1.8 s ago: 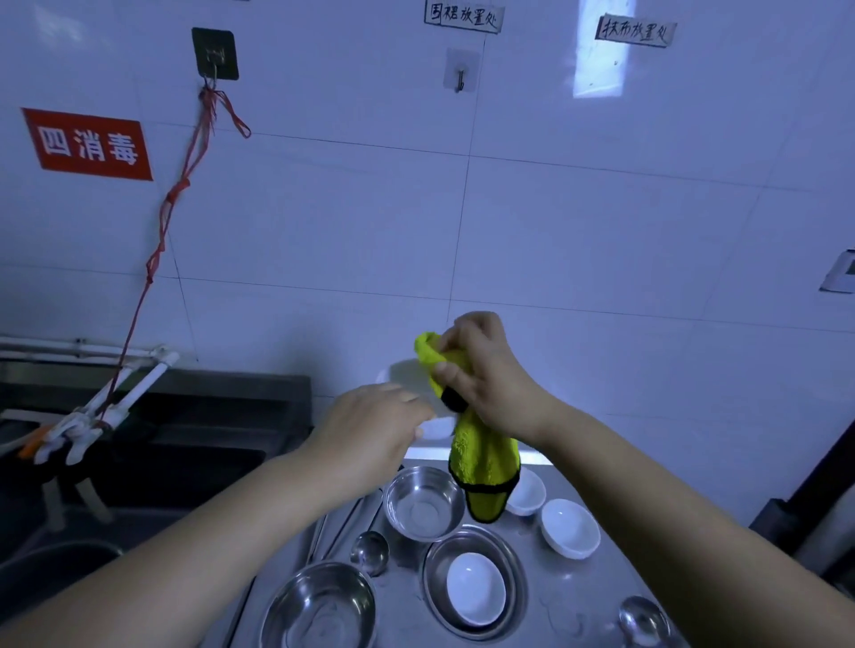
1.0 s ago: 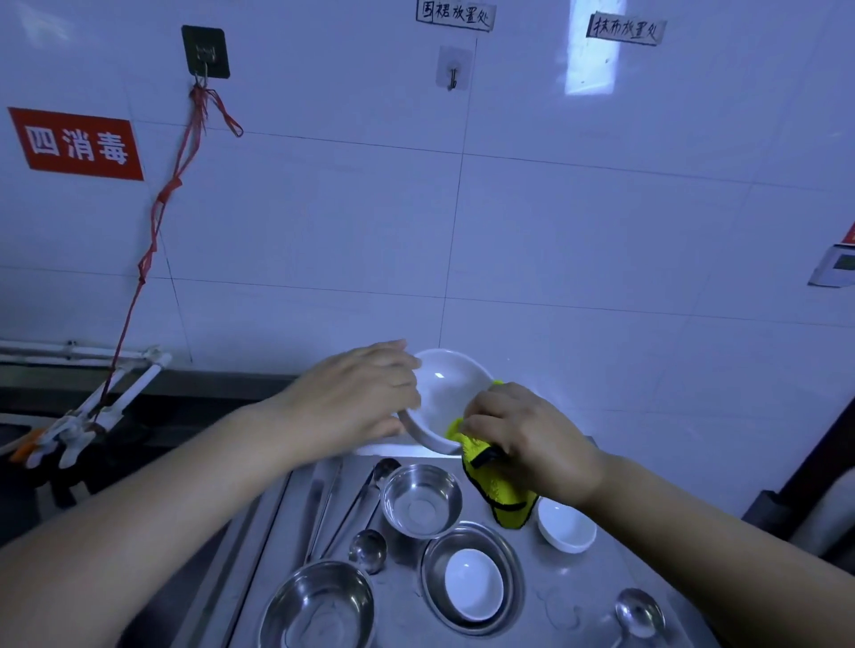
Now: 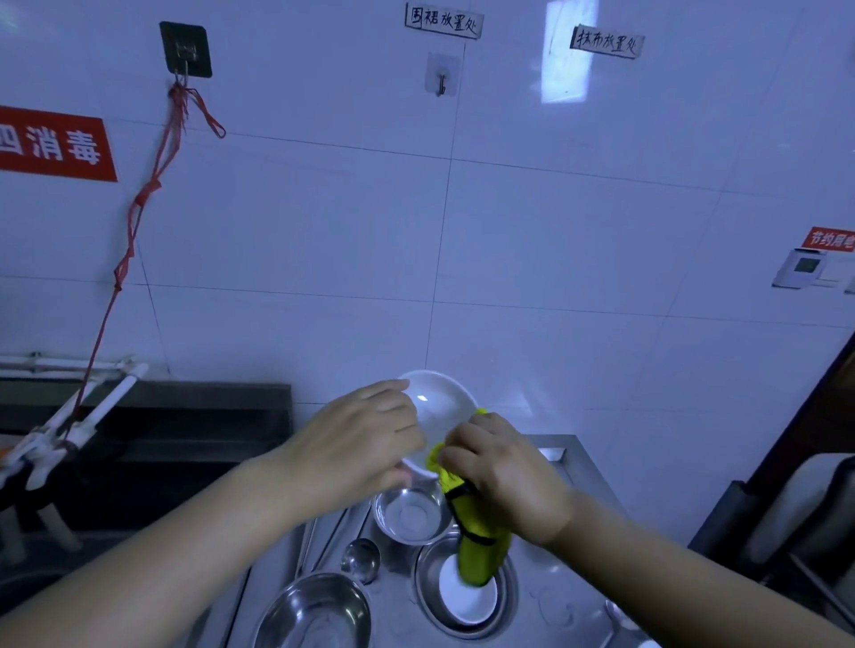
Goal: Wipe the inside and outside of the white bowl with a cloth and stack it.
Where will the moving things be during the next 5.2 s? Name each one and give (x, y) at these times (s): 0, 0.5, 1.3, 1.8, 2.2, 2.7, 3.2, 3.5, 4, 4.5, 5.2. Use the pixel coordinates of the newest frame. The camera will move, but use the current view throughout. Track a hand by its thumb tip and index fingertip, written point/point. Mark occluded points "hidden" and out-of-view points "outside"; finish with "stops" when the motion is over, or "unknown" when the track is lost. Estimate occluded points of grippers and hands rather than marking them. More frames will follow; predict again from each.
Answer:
yellow and black cloth: (473, 505) (438, 550) outside outside outside (719, 596) (575, 541) (558, 542) (588, 576) (575, 546) (497, 479)
white bowl: (433, 420) (425, 431) (556, 563) outside outside outside outside outside outside outside hidden
white bowl: (557, 522) (557, 522) (557, 522) (557, 522) (557, 522) (557, 522) (557, 522) (557, 522) (554, 517) (539, 499) (458, 438)
left hand: (410, 464)/(402, 456) (396, 498)/(386, 495) (511, 625)/(523, 614) outside outside (716, 565)/(703, 558) (579, 510)/(590, 505) (546, 502)/(557, 503) (537, 521)/(528, 529) (510, 508)/(519, 484) (452, 472)/(445, 416)
right hand: (458, 465)/(451, 469) (441, 490)/(433, 495) outside/(624, 605) outside outside (706, 603)/(717, 542) (590, 534)/(573, 518) (584, 537)/(599, 549) (612, 552)/(614, 557) (571, 497)/(586, 502) (490, 417)/(504, 423)

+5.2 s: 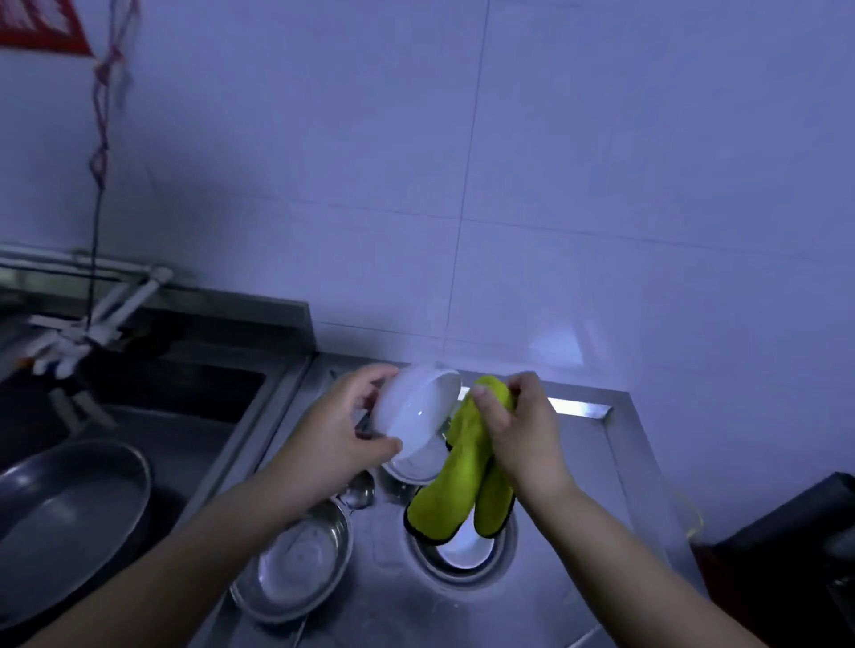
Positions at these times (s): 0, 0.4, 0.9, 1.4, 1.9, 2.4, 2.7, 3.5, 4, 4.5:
yellow and black cloth: (468, 461) (484, 455) (537, 403) (508, 445) (447, 442) (412, 475) (467, 432) (471, 387) (490, 398) (485, 401)
white bowl: (415, 408) (463, 403) (528, 427) (510, 398) (466, 408) (485, 381) (456, 422) (481, 329) (471, 381) (453, 397)
left hand: (402, 447)/(405, 375) (460, 444)/(455, 357) (511, 455)/(525, 368) (487, 436)/(487, 335) (426, 478)/(451, 340) (455, 458)/(467, 320) (406, 458)/(472, 357) (440, 371)/(455, 276) (435, 379)/(479, 299) (411, 392)/(476, 326)
right hand: (475, 382)/(494, 392) (470, 416)/(453, 362) (521, 438)/(496, 426) (509, 454)/(492, 383) (437, 506)/(426, 411) (412, 467)/(427, 392) (460, 430)/(431, 429) (480, 384)/(448, 356) (501, 396)/(460, 394) (488, 397)/(456, 399)

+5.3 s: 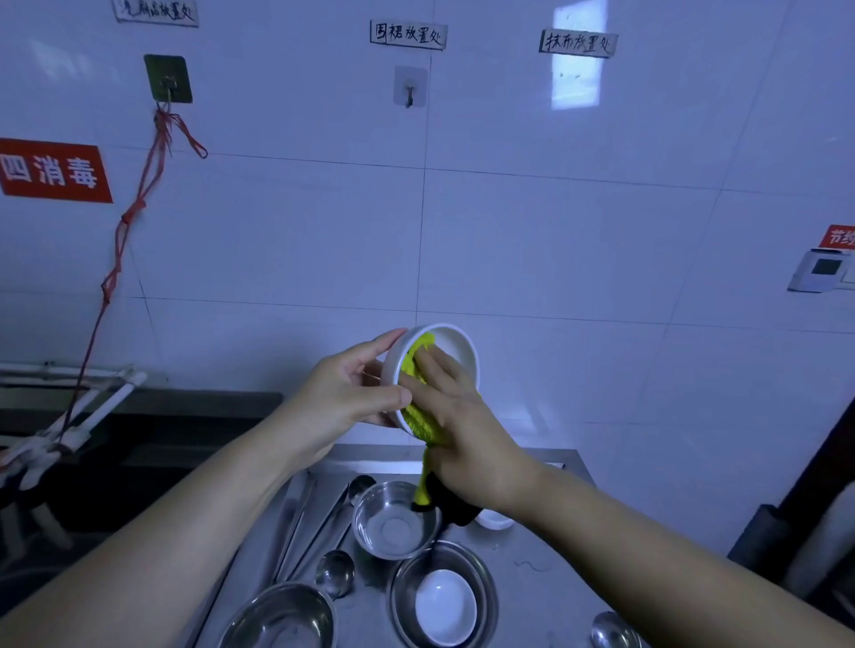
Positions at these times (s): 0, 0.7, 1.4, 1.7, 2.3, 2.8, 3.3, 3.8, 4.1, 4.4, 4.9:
yellow and black cloth: (423, 421) (438, 367) (419, 426) (440, 435) (425, 449) (447, 469) (461, 454) (469, 447) (412, 388) (412, 432) (441, 447)
white bowl: (433, 377) (408, 396) (409, 400) (425, 387) (404, 422) (405, 385) (395, 383) (396, 389) (397, 373) (403, 344) (410, 364)
left hand: (416, 403)/(416, 331) (392, 404)/(402, 347) (384, 418)/(399, 361) (368, 399)/(402, 391) (408, 423)/(418, 421) (374, 389)/(393, 380) (366, 383)/(383, 369) (374, 389)/(389, 380) (385, 361)/(395, 356) (394, 358)/(392, 355) (386, 364)/(385, 364)
right hand: (440, 443)/(381, 384) (448, 406)/(407, 378) (427, 427)/(411, 420) (445, 462)/(425, 423) (405, 439)/(404, 383) (448, 399)/(440, 362) (461, 416)/(435, 384) (454, 396)/(434, 357) (417, 395)/(403, 348) (424, 407)/(420, 359) (477, 399)/(472, 348)

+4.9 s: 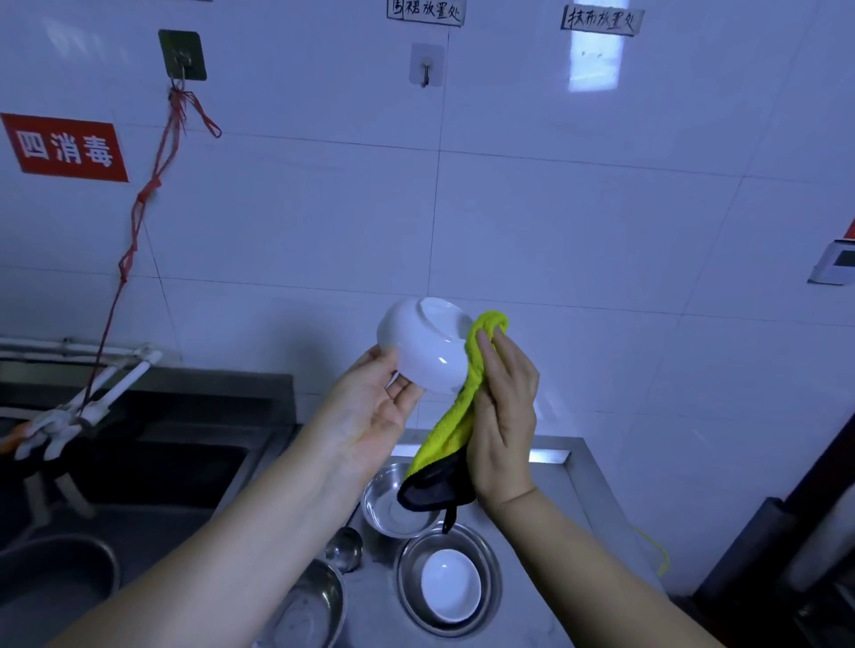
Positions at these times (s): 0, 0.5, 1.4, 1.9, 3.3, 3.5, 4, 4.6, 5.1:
yellow and black cloth: (454, 428) (457, 437) (463, 457) (437, 493) (528, 597) outside outside (662, 547) (518, 544)
white bowl: (426, 345) (440, 364) (429, 407) (429, 418) (518, 522) (554, 570) outside outside outside
left hand: (401, 345)/(401, 344) (405, 365)/(418, 356) (404, 467)/(415, 452) (420, 474)/(407, 485) (461, 566)/(467, 566) (492, 623)/(513, 617) outside (546, 637)/(542, 630) (432, 562)/(429, 538)
right hand: (491, 381)/(488, 331) (493, 370)/(482, 327) (461, 449)/(453, 443) (423, 484)/(441, 472) (510, 580)/(529, 558) outside/(685, 618) outside (660, 539)/(656, 519) (518, 537)/(520, 522)

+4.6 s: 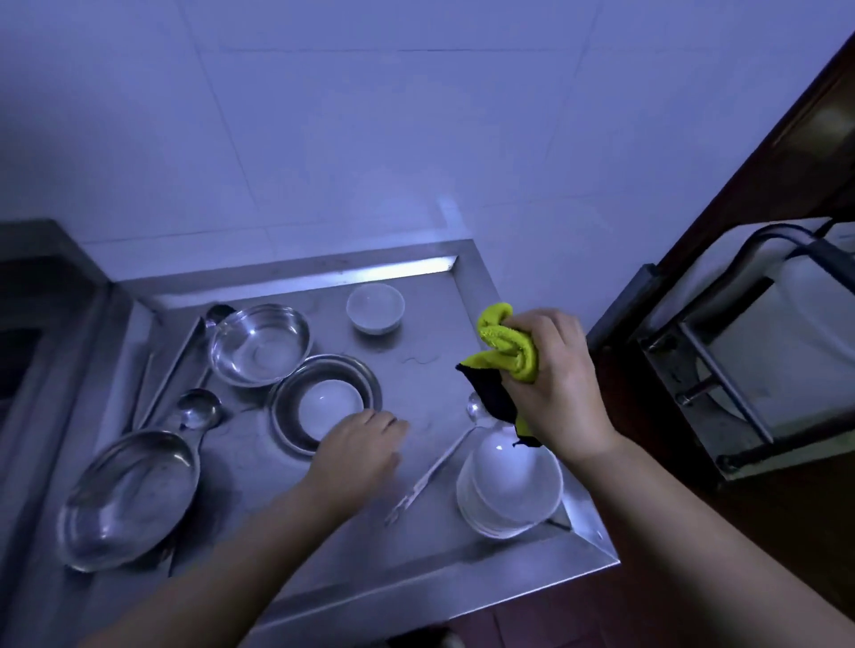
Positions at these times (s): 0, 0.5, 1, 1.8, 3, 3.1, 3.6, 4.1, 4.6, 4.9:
yellow and black cloth: (504, 363) (365, 377) (353, 409) (223, 318) (156, 235) (188, 215) (177, 247) (168, 232) (175, 150) (192, 207)
white bowl: (330, 408) (330, 410) (328, 418) (151, 293) (139, 86) (146, 140) (143, 91) (73, 28) (98, 43) (129, 139)
left hand: (391, 461)/(392, 451) (301, 399)/(297, 376) (280, 410)/(289, 395) (96, 328)/(72, 253) (91, 165)/(83, 7) (68, 178)/(112, 45) (106, 149)/outside (57, 96)/outside (6, 72)/outside (19, 126)/(53, 18)
right hand: (499, 357)/(504, 330) (364, 370)/(371, 351) (359, 405)/(361, 382) (234, 309)/(216, 285) (163, 209)/(103, 138) (202, 217)/(135, 176) (186, 223)/(96, 142) (157, 208)/(76, 113) (190, 153)/(132, 121) (236, 211)/(176, 193)

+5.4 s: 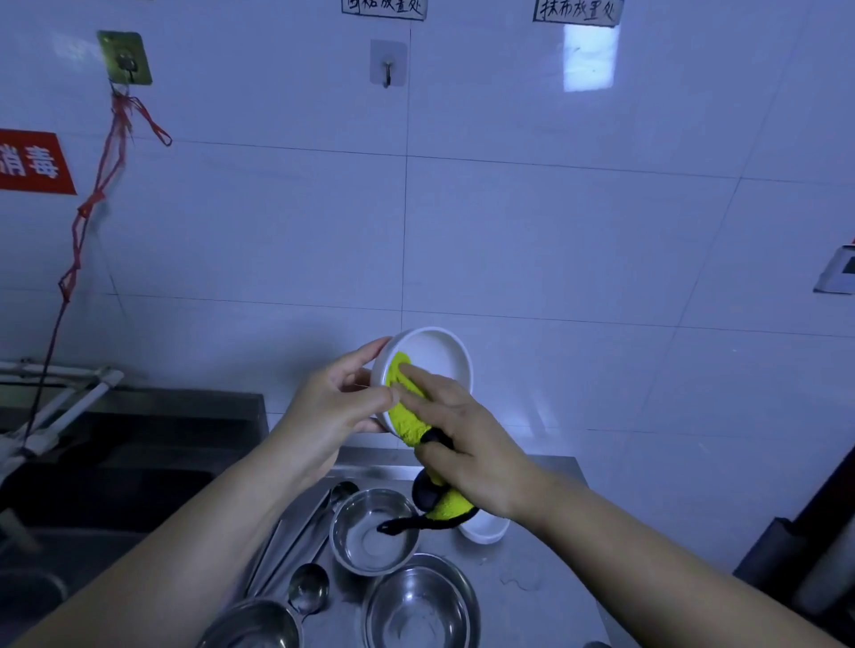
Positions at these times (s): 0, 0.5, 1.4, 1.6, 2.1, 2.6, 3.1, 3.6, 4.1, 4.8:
yellow and black cloth: (423, 434) (429, 397) (420, 420) (415, 488) (472, 387) (406, 472) (446, 439) (477, 438) (425, 406) (437, 467)
white bowl: (425, 375) (428, 386) (410, 389) (412, 375) (400, 402) (411, 385) (427, 396) (402, 415) (407, 424) (396, 377)
left hand: (397, 398)/(400, 341) (411, 402)/(419, 341) (395, 404)/(391, 344) (398, 403)/(387, 340) (383, 405)/(394, 351) (385, 400)/(394, 348) (365, 402)/(404, 376) (364, 442)/(383, 448) (417, 419)/(424, 416) (366, 379)/(380, 368)
right hand: (424, 444)/(387, 379) (433, 401)/(406, 366) (442, 434)/(404, 418) (415, 440)/(379, 395) (449, 410)/(420, 376) (393, 467)/(372, 409) (478, 437)/(451, 434) (476, 417)/(445, 397) (428, 401)/(405, 386) (436, 422)/(421, 395)

